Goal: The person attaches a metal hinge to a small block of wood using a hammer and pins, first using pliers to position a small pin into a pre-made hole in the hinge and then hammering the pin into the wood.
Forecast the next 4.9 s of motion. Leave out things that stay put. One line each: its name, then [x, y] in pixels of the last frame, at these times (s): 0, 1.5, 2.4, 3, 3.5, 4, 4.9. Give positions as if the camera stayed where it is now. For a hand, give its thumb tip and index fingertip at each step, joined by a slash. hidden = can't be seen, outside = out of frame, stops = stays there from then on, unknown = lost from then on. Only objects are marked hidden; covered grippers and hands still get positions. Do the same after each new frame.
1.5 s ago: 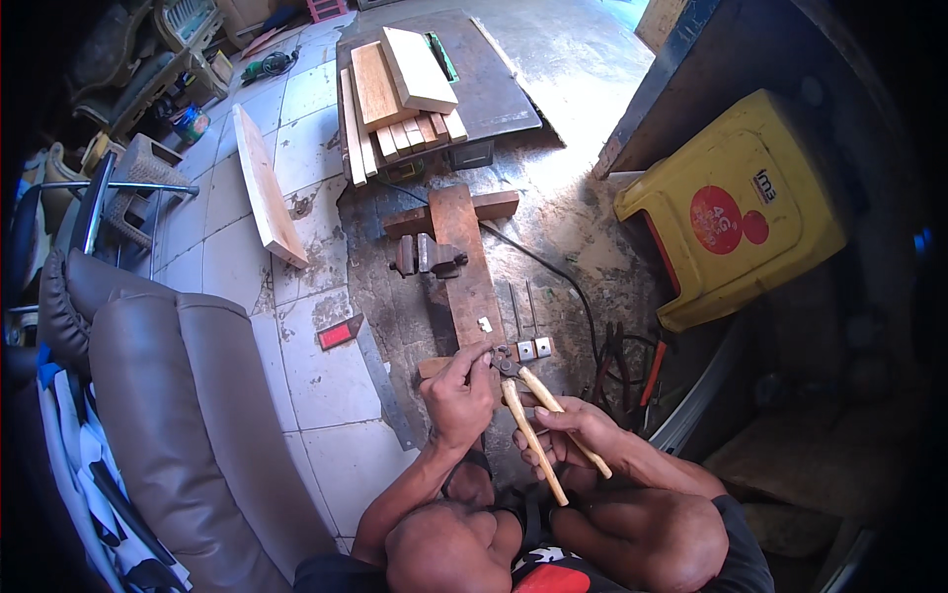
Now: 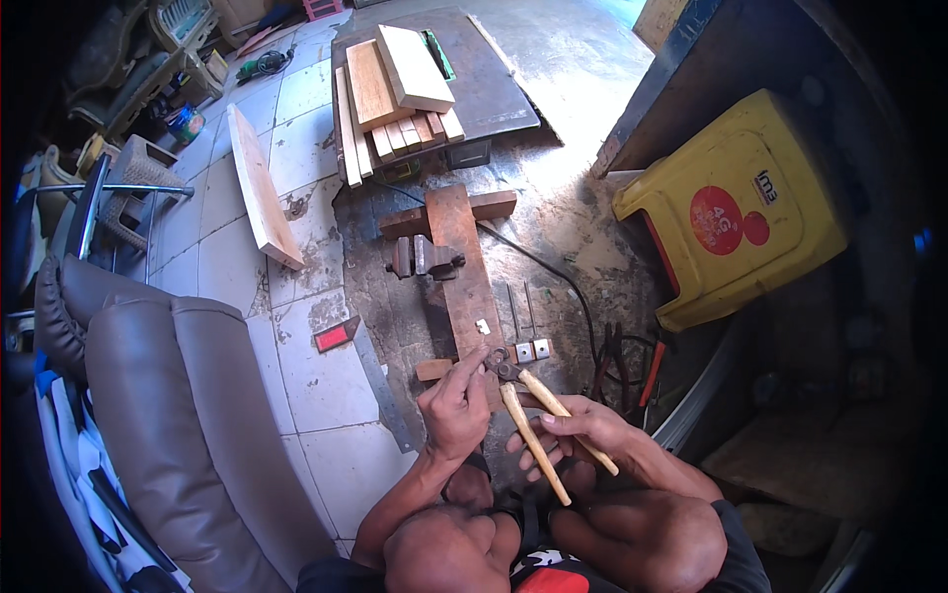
pincers with yellow handles: [530, 405] [541, 395] [542, 389] [546, 383] [553, 373] [536, 381] [534, 389]
left hand: [479, 367]/[483, 347] [469, 359]/[469, 342] [489, 357]/[489, 349] [485, 353]/[486, 347] [469, 352]/[477, 347] [471, 347]/[473, 342] [474, 355]/[478, 344]
right hand: [543, 419]/[513, 405] [542, 428]/[528, 384] [539, 416]/[533, 360] [544, 412]/[540, 356] [550, 400]/[552, 352] [547, 406]/[541, 349] [547, 413]/[533, 357]

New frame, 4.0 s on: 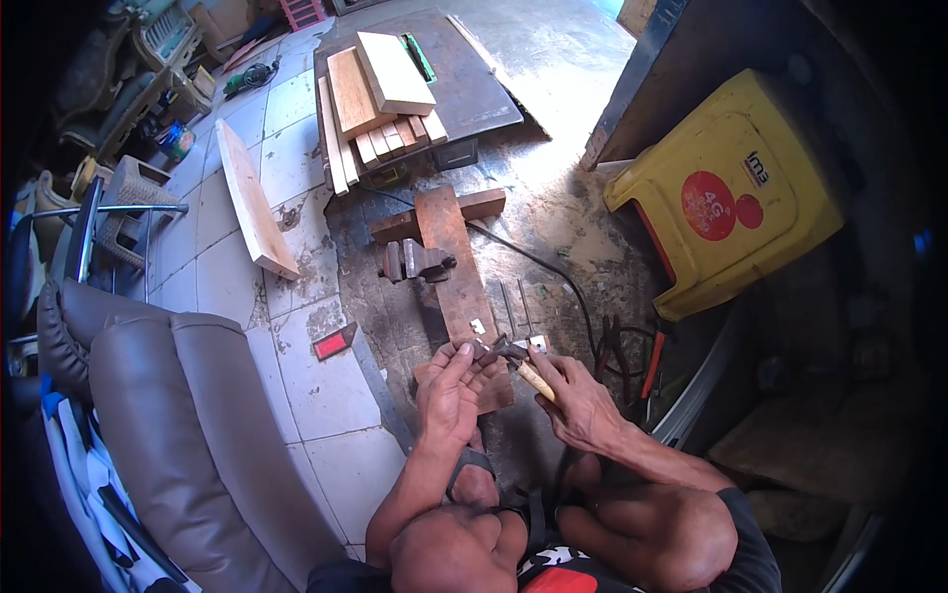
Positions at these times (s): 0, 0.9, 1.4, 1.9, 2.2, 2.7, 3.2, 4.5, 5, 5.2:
pincers with yellow handles: [532, 378] [529, 386] [556, 371] [573, 374] [586, 400] [580, 409] stops
hammer with orange handle: [653, 362] [653, 362] [653, 362] [653, 362] [653, 362] [653, 362] [659, 359] [521, 359] [527, 358] [531, 359]
larger metal hinge leaf: [478, 348] [479, 356] [474, 365] [469, 373] [487, 365] [493, 348] [493, 347] [490, 353] [496, 350] [497, 349]
left hand: [464, 348]/[465, 344] [467, 356]/[471, 345] [457, 357]/[455, 348] [468, 384]/[464, 366] [488, 377]/[483, 355] [491, 359]/[488, 340] [486, 358]/[475, 343] [487, 357]/[462, 349] stops
right hand: [544, 403]/[533, 346] [544, 410]/[526, 355] [554, 397]/[553, 345] [574, 398]/[578, 354] [588, 419]/[587, 383] [611, 401]/[622, 372] [644, 373]/[662, 353] [552, 391]/[534, 352] stops

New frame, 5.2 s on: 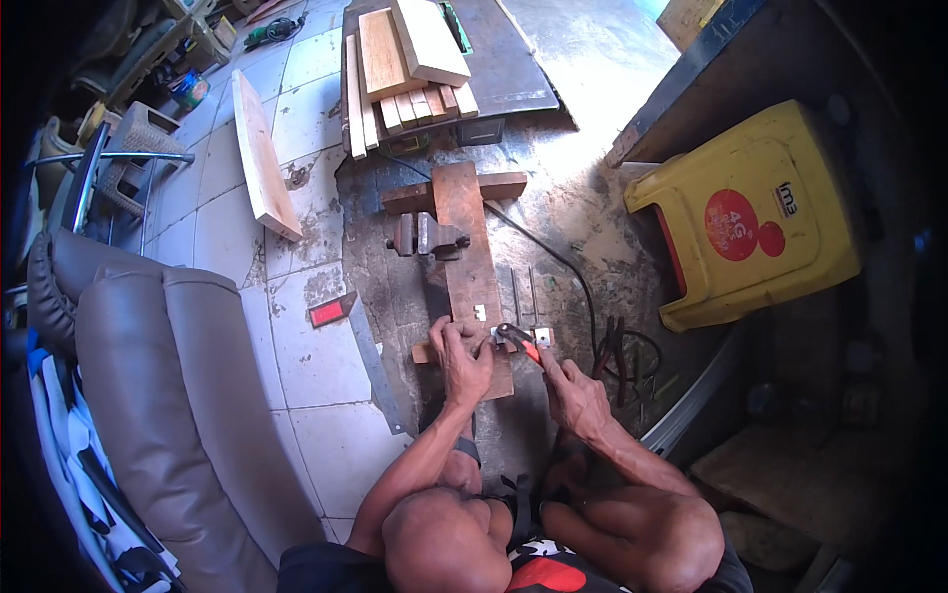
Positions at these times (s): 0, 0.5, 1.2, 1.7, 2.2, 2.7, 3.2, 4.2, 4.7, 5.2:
hammer with orange handle: [533, 353] [597, 353] [633, 365] stops
larger metal hinge leaf: [498, 337] [500, 337] [442, 340] [451, 337] [506, 324] [562, 336] [570, 339] [560, 341] stops
smaller metal hinge leaf: [480, 311] [480, 311] [482, 316] [504, 329] [533, 329] [583, 336] [586, 339] [576, 344] stops
left hand: [487, 342]/[464, 331] [497, 348]/[489, 328] [446, 354]/[443, 347] [457, 349]/[452, 340] [514, 333]/[500, 303] [566, 345]/[564, 323] [575, 347]/[574, 325] [563, 349]/[563, 325] stops
right hand: [551, 386]/[543, 347] [592, 377]/[601, 347] [480, 322]/[483, 305] [510, 323]/[502, 321] [547, 324]/[540, 313] [595, 339]/[587, 330] [601, 342]/[592, 333] [590, 348]/[583, 338] stops

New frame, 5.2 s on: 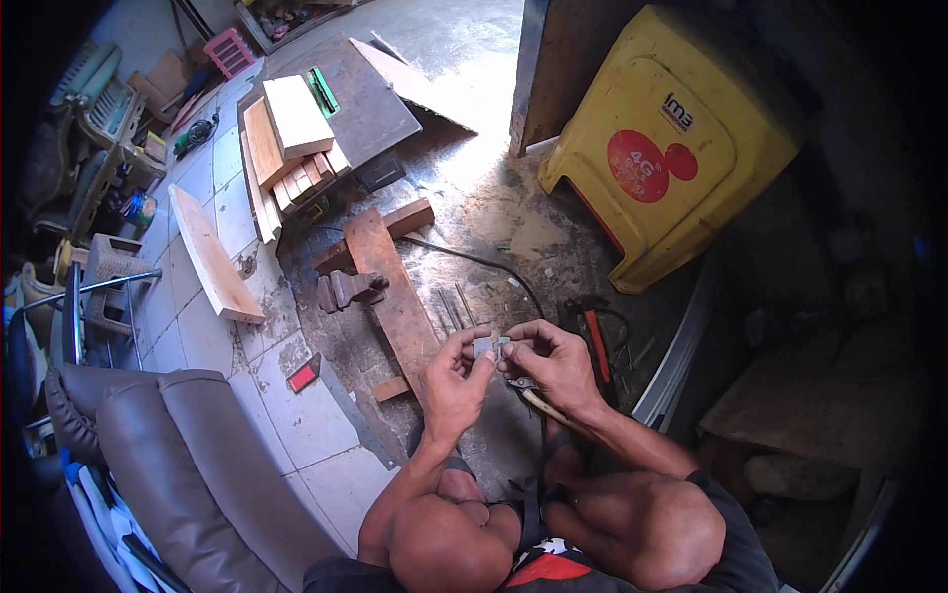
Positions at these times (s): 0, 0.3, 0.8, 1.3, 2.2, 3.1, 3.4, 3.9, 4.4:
larger metal hinge leaf: [484, 347] [481, 349] [481, 347] [484, 349] [482, 351] [485, 350] [485, 351] [477, 352] [460, 354]
left hand: [490, 353]/[487, 330] [489, 354]/[485, 331] [490, 360]/[486, 336] [490, 354]/[488, 332] [489, 355]/[488, 333] [493, 357]/[490, 335] [499, 358]/[491, 337] [487, 359]/[483, 338] [469, 359]/[463, 351]
right hand: [510, 347]/[508, 338] [508, 348]/[506, 340] [511, 354]/[508, 345] [512, 347]/[506, 340] [511, 349]/[504, 342] [512, 348]/[506, 339] [512, 350]/[506, 341] [514, 349]/[508, 342] [580, 352]/[580, 344]

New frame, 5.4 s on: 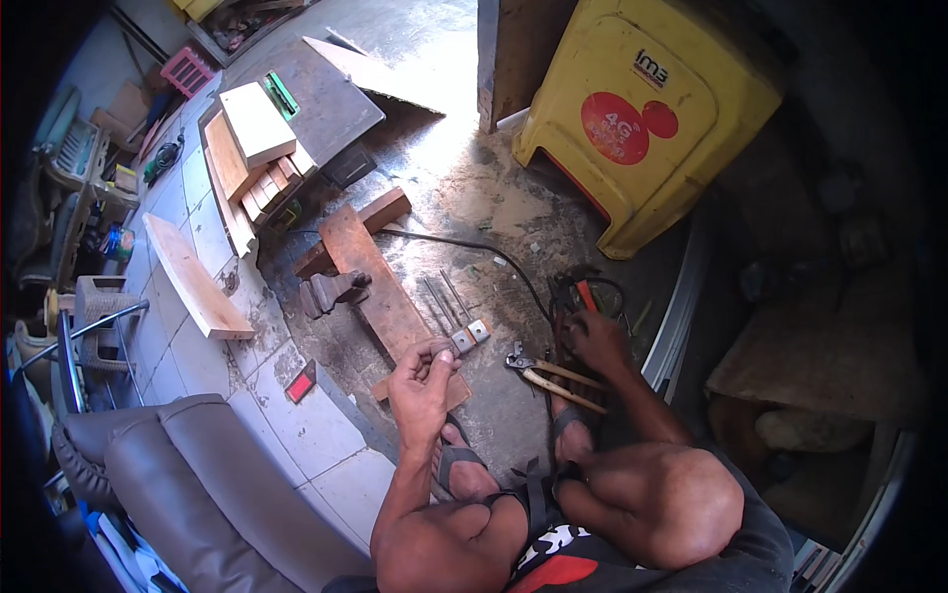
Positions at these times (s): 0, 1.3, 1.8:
right hand: [574, 328]/[574, 320] [534, 391]/[540, 393] [510, 350]/[500, 333]

